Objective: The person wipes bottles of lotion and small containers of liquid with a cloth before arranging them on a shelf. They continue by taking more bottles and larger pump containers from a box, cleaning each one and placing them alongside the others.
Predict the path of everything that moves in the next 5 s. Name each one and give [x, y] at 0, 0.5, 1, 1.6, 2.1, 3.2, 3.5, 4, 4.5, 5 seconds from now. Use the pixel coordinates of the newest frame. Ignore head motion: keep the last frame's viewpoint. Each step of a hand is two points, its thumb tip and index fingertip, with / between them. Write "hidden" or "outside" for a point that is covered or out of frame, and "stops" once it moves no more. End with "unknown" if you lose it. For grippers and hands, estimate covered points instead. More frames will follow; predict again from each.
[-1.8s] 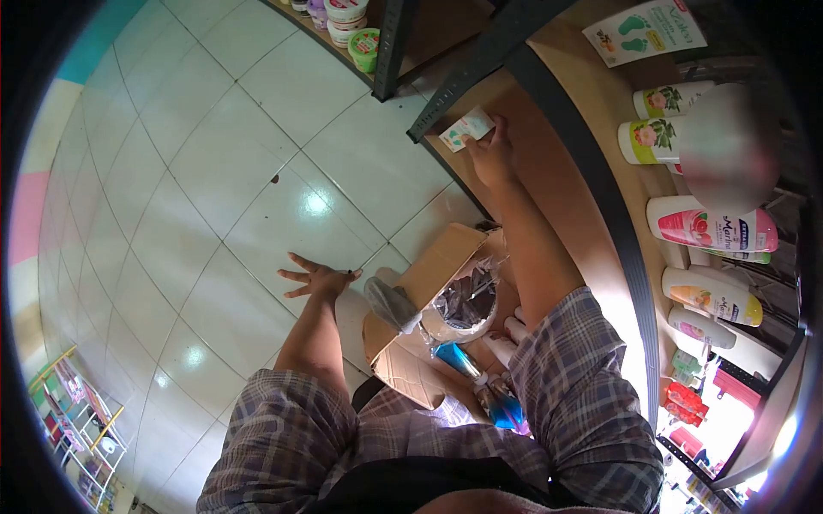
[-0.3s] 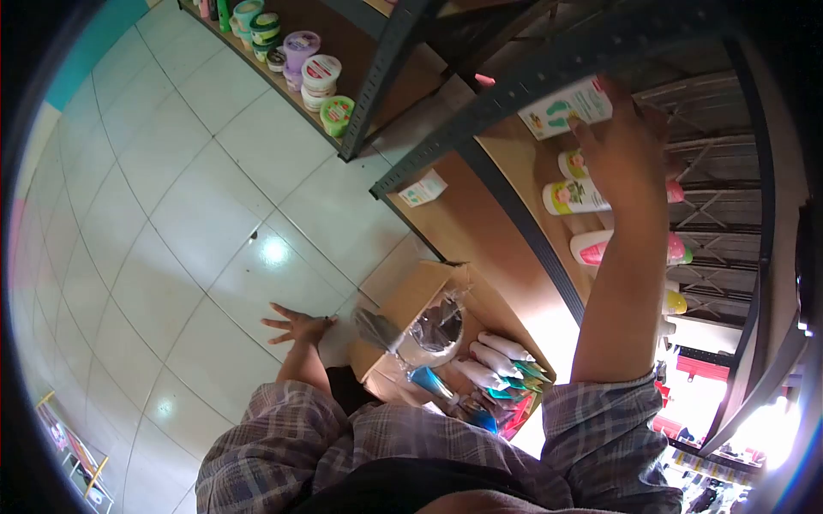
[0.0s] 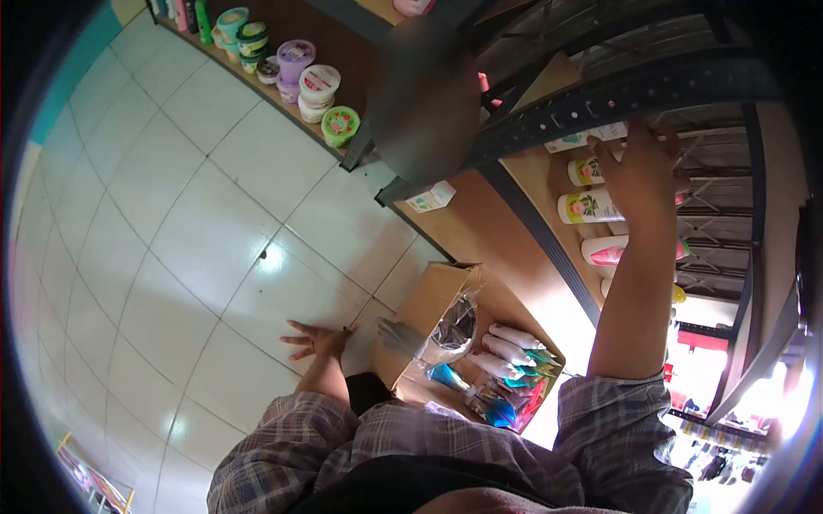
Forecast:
small white carton with green footprints: [581, 136] [581, 136] [581, 136] [581, 136] [581, 136] [609, 159] [546, 285] [464, 209] hidden hidden
left hand: [350, 322]/[287, 326] [346, 319]/[302, 321] [346, 319]/[322, 324] [575, 246]/[573, 202] [662, 172]/[691, 145] [602, 208]/[627, 129] [519, 274]/[545, 214] [450, 214]/[471, 187] [424, 212]/[448, 190] [430, 211]/[455, 187]
right hand: [603, 141]/[626, 109] [625, 175]/[653, 156] [553, 476]/[559, 480] [642, 489]/[643, 491] [649, 423]/[658, 420] [637, 179]/[661, 140] [585, 286]/[634, 249] [477, 212]/[488, 198] [460, 171]/[464, 163] [469, 168]/[473, 159]

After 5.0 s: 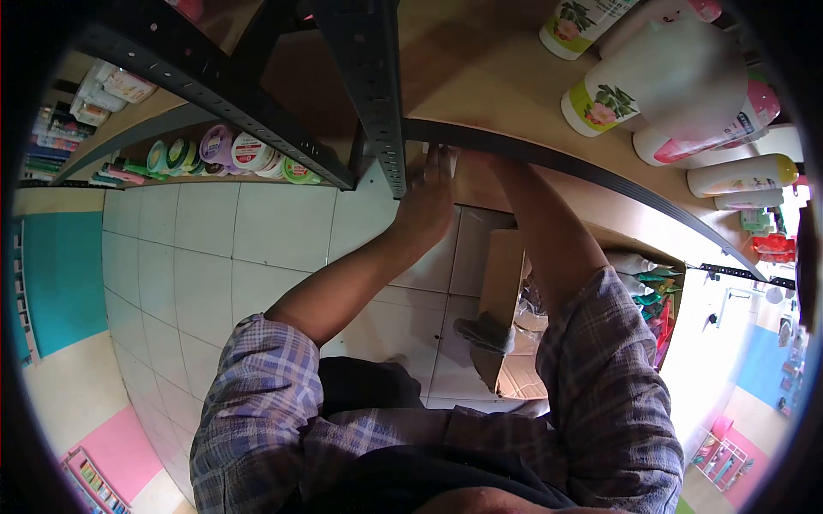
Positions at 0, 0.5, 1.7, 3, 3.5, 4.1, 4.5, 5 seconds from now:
white Azalea bottle with yellow-green label: [581, 22] [581, 22] [581, 22] [480, 193] [476, 172] [474, 175] stops
white Azalea bottle with yellow-green label: [612, 98] [612, 98] [612, 98] [542, 192] [497, 182] [502, 160] [474, 142] [474, 137]
left hand: [439, 192]/[445, 150] [439, 188]/[450, 151] [616, 117]/[616, 62] [496, 233]/[514, 196] [477, 192]/[490, 168] [467, 189]/[483, 172] [470, 177]/[476, 163] [467, 188]/[479, 163]
right hand: [456, 113]/[456, 99] [456, 117]/[456, 103] [546, 282]/[551, 272] [548, 213]/[572, 180] [500, 197]/[505, 161] [507, 168]/[503, 149] [475, 143]/[473, 128] [483, 153]/[483, 139]

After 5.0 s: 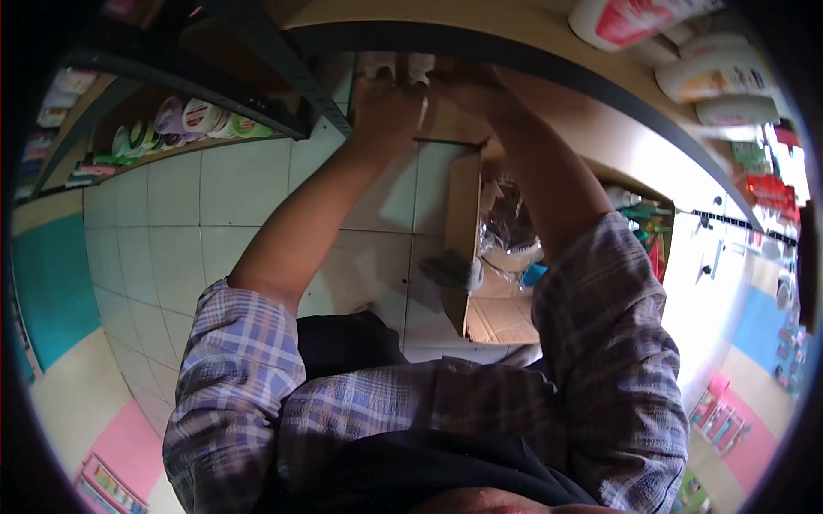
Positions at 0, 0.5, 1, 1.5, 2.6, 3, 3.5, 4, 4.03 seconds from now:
white pump bottle with pink label: [595, 243] [595, 243] [595, 243] [606, 224] hidden hidden outside outside outside
left hand: [408, 113]/[419, 86] [536, 192]/[558, 156] [627, 231]/[647, 212] [615, 208]/[621, 207] unknown
right hand: [427, 78]/[427, 66] [643, 239]/[643, 251] [624, 271]/[637, 242] [604, 257]/[598, 239] unknown

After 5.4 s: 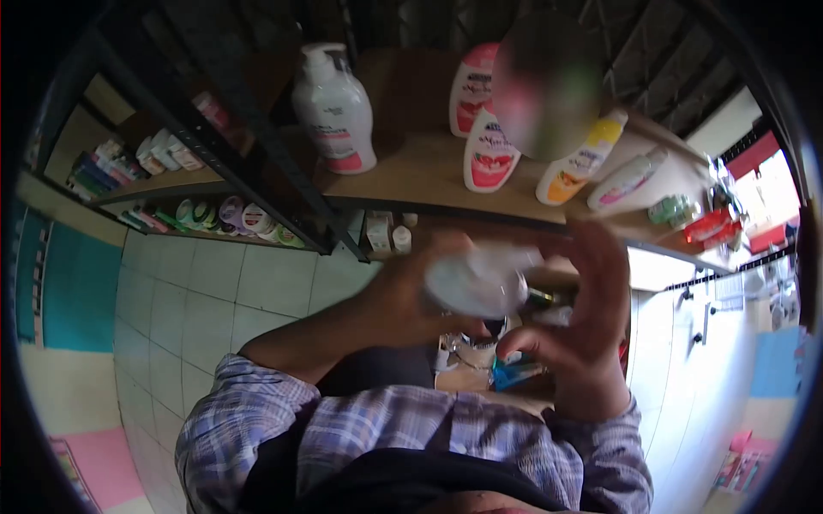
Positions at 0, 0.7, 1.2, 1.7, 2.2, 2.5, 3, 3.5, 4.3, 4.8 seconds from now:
white pump bottle with pink label: [476, 283] [457, 160] [406, 100] [399, 80] [387, 69] [378, 62] [378, 58] [382, 57] [378, 76] [378, 76]
left hand: [474, 336]/[476, 245] [220, 159]/[242, 116] [272, 88]/[315, 80] [304, 111]/[316, 102] [316, 142]/[324, 127] [325, 141]/[328, 122] [332, 150]/[335, 131] [327, 139]/[331, 130] unknown
right hand: [490, 344]/[547, 235] [490, 132]/[506, 65] [396, 125]/[440, 82] [384, 104]/[424, 70] [382, 111]/[408, 63] [376, 111]/[396, 59] [375, 113]/[395, 64] [378, 110]/[399, 66] unknown

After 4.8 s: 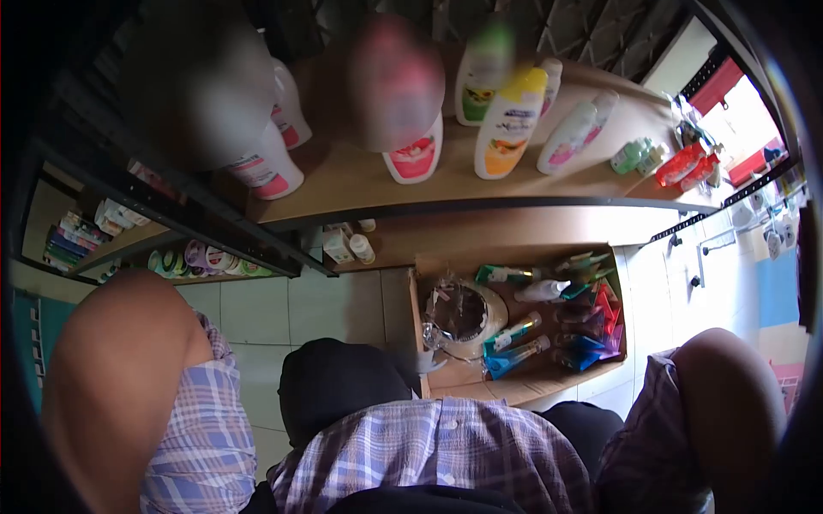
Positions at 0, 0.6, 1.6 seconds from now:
white pump bottle with pink label: [541, 292] [541, 292] [548, 308]
right hand: [689, 196]/[694, 166] [696, 316]/[705, 279] [560, 328]/[563, 291]

